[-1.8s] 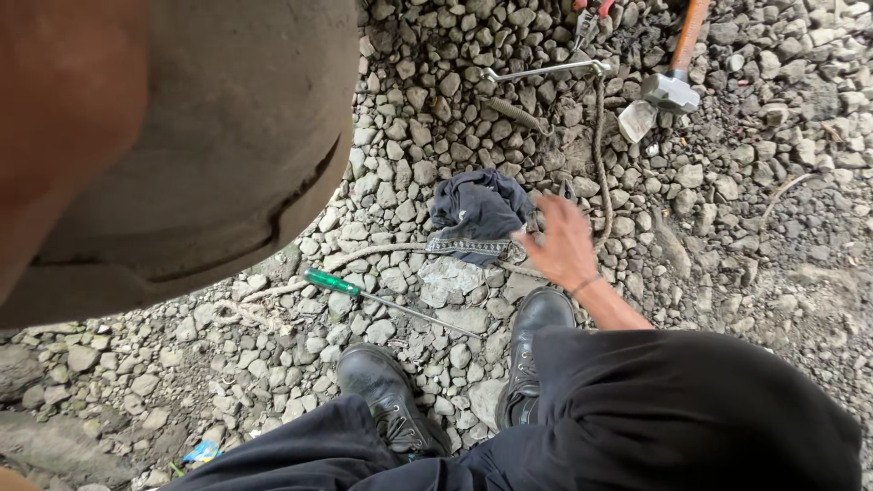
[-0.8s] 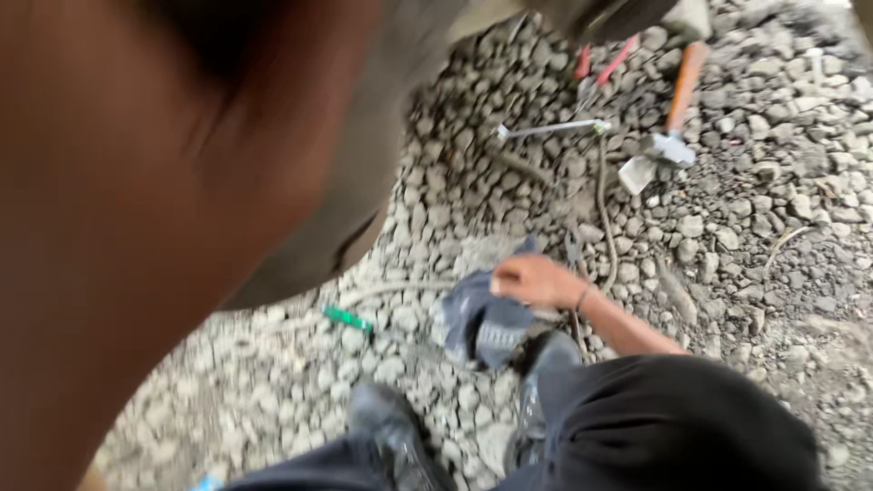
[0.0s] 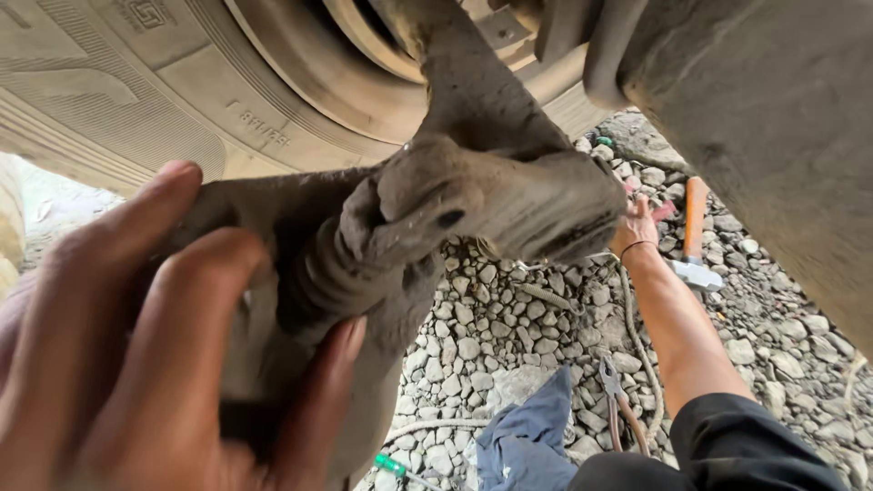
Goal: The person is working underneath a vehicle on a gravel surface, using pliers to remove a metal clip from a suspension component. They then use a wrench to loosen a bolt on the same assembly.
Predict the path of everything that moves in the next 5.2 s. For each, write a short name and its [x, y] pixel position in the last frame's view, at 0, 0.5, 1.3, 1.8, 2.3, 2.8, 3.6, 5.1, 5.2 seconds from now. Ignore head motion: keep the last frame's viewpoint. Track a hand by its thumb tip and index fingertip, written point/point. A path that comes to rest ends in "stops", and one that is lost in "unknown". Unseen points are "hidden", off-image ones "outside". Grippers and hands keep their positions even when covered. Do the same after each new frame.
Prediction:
red-handled circlip pliers: [647, 209] [586, 300] [602, 431] [611, 393] [612, 334] [608, 353] [624, 332] [611, 324] [605, 312]
left hand: [335, 319]/[241, 260] [325, 310]/[234, 264] [391, 383]/[342, 331] outside/[441, 448] outside/[437, 490] outside outside stops
right hand: [607, 222]/[603, 201] [589, 314]/[586, 302] [560, 431]/[524, 406] [568, 357]/[598, 326] [597, 301]/[638, 269] [600, 314]/[627, 283] [623, 302]/[651, 270] [612, 298]/[635, 272] [602, 287]/[623, 265]

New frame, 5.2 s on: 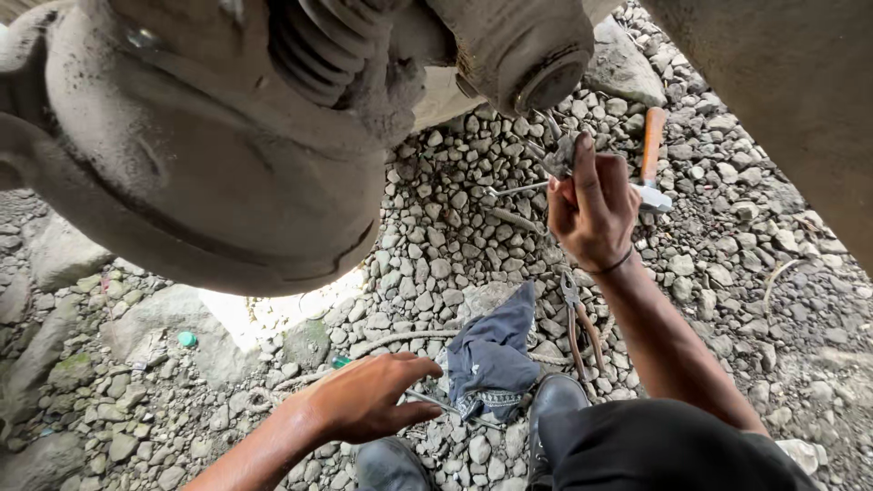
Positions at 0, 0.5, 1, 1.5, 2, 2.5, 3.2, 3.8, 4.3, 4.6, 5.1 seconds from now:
red-handled circlip pliers: [567, 166] [569, 157] [579, 160] [605, 136] [596, 148] [623, 151] [479, 199] [449, 209] [480, 223] [507, 187] [506, 181]
left hand: [435, 415]/[433, 378] [418, 419]/[416, 380] [429, 416]/[427, 379] [424, 415]/[422, 378] [423, 418]/[424, 379] [424, 419]/[424, 383] [422, 426]/[413, 390] [419, 422]/[410, 389] stops
right hand: [566, 172]/[585, 140] [568, 163]/[587, 135] [580, 161]/[595, 130] [596, 150]/[624, 116] [583, 163]/[614, 125] [594, 158]/[627, 126] [461, 213]/[502, 182] [430, 236]/[487, 201] [445, 232]/[492, 199] [476, 200]/[548, 178] [476, 192]/[549, 171]

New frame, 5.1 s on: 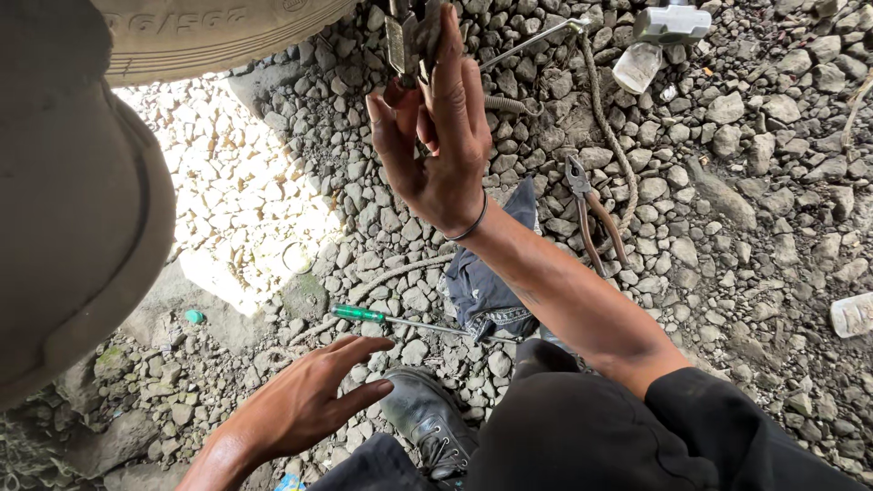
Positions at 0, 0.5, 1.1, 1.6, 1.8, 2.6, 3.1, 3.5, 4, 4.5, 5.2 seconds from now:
red-handled circlip pliers: [406, 71] [394, 60] [345, 63] hidden hidden hidden hidden hidden [386, 259] [503, 197] [571, 288]
small metal circlip: hidden hidden hidden hidden hidden outside outside outside [405, 150] [414, 166] hidden
left hand: [390, 386]/[389, 341] [392, 382]/[391, 336] [389, 377]/[392, 331] [434, 121]/[382, 52] [451, 30]/[445, 56] [455, 27]/[416, 97] [462, 44]/[432, 96] [422, 50]/[405, 72] [447, 162]/[431, 101] [456, 162]/[425, 138] [377, 254]/[365, 218]
right hand: [380, 96]/[456, 36] [394, 86]/[469, 11] [396, 79]/outside [401, 92]/[472, 29] [397, 101]/[462, 25] [395, 98]/[434, 65] [386, 104]/[399, 102] [344, 120]/[354, 117] [443, 259]/[447, 243] [542, 191]/[569, 164] [553, 160]/[571, 131]

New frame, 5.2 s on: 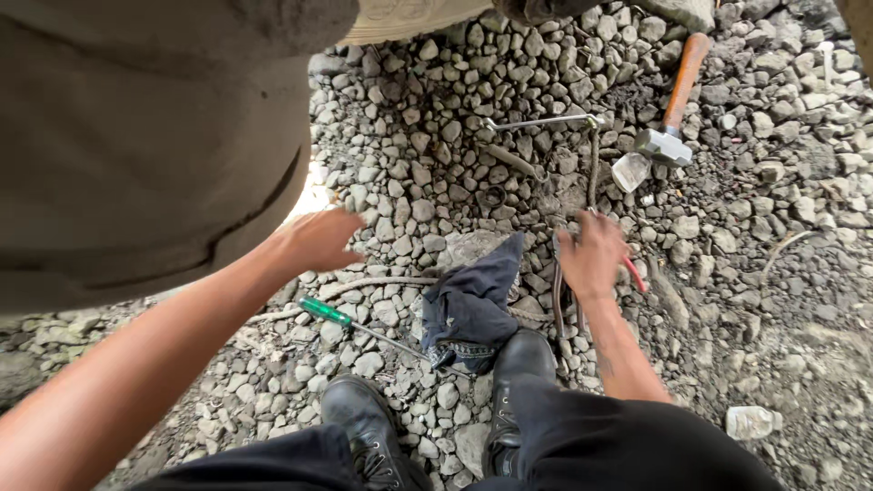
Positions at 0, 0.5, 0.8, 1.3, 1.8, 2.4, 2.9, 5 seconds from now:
left hand: [368, 259]/[365, 222] [330, 312]/[325, 279] [335, 295]/[332, 264] [357, 302]/[352, 266] [335, 308]/[341, 276] [348, 304]/[347, 271] stops
right hand: [550, 226]/[571, 207] [495, 191]/[484, 166] [514, 190]/[513, 187] unknown

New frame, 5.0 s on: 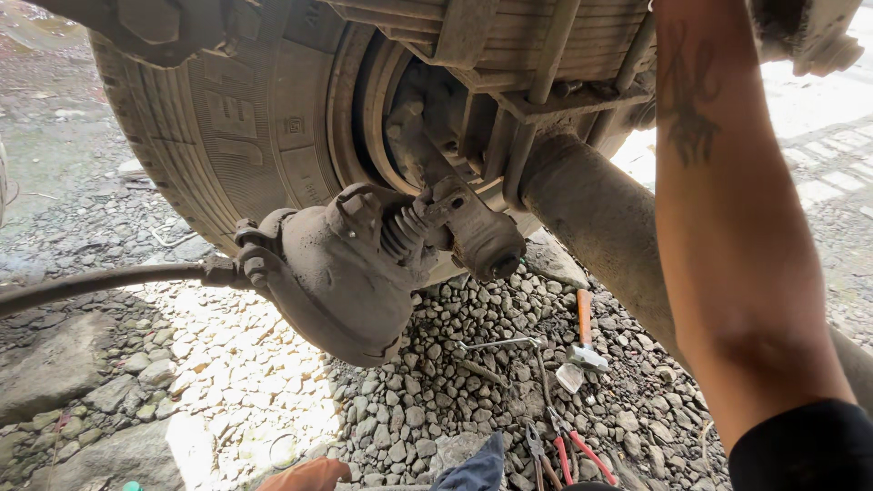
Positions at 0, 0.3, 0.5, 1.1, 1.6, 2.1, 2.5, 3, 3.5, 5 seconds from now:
left hand: outside/[350, 478] outside/[354, 480] outside/[345, 485] outside/[341, 487] outside/[348, 480] outside/[374, 479] [461, 416]/[472, 371] [378, 398]/[383, 359] [455, 457]/[459, 432] [395, 463]/[389, 448]
right hand: outside [645, 64]/[675, 32] [545, 196]/[563, 181] [450, 273]/[510, 202] [449, 225]/[486, 190] [457, 230]/[485, 193] [483, 250]/[509, 221] [524, 448]/[530, 433] [536, 450]/[544, 435] [531, 440]/[539, 425]

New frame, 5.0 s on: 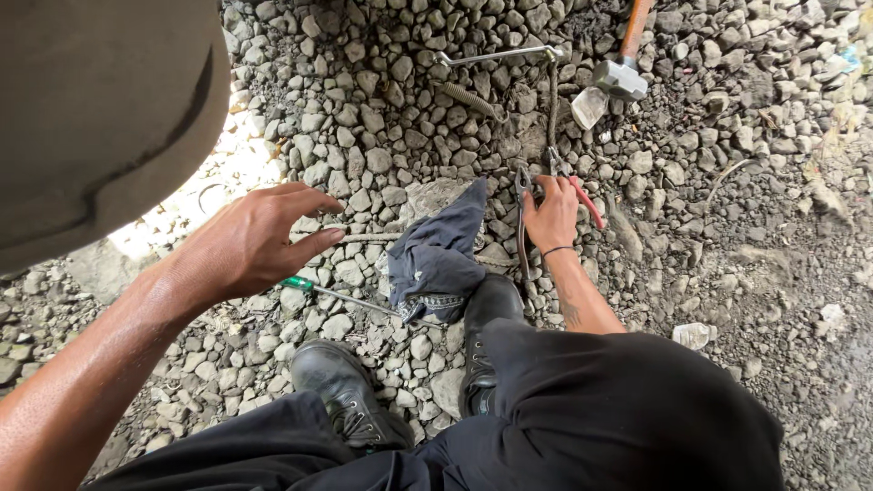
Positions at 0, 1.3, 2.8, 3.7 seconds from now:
silver ring wrench: [499, 55] [479, 29] outside [527, 95]
right hand: [523, 184]/[536, 166] [489, 62]/[490, 25] outside [533, 129]/[501, 45]

